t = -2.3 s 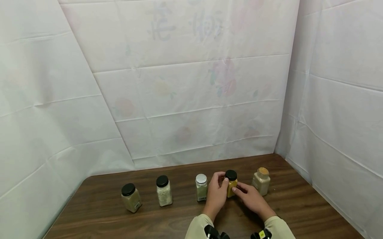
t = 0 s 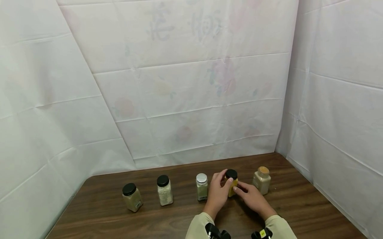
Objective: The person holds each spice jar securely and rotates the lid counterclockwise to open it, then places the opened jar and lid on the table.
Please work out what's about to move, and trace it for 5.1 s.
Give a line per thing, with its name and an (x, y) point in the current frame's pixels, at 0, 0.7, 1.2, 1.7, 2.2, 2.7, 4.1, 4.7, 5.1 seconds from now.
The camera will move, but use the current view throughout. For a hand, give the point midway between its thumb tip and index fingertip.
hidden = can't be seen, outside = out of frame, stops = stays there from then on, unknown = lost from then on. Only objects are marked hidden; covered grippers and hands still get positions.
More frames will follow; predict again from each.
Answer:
black jar lid: (231, 174) (231, 173) (231, 173) (230, 175) (227, 180) (227, 185) (236, 200) (239, 210) (240, 213)
left hand: (225, 174) (226, 174) (226, 174) (226, 176) (224, 181) (223, 186) (233, 202) (239, 211) (240, 214)

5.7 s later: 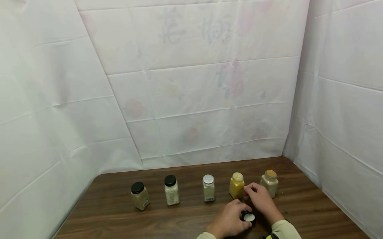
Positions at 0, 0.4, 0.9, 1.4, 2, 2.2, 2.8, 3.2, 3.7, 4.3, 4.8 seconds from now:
left hand: (247, 220) (245, 217) (234, 208) (219, 199) (204, 191) (202, 191) (198, 189) (195, 185) (195, 181) (197, 179) (199, 178)
right hand: (240, 190) (238, 190) (235, 192) (228, 195) (218, 195) (215, 193) (209, 192) (207, 189) stops

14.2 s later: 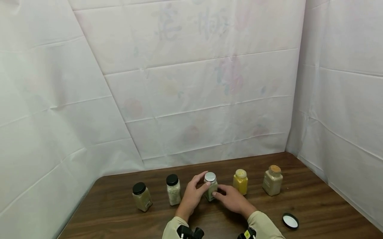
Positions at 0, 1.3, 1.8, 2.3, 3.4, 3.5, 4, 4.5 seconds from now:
silver jar lid: (210, 177) (211, 176) (210, 176) (205, 172) (201, 186) (203, 189) (207, 195) (210, 199)
left hand: (204, 178) (203, 178) (204, 177) (200, 173) (197, 187) (199, 190) (203, 195) (206, 199)

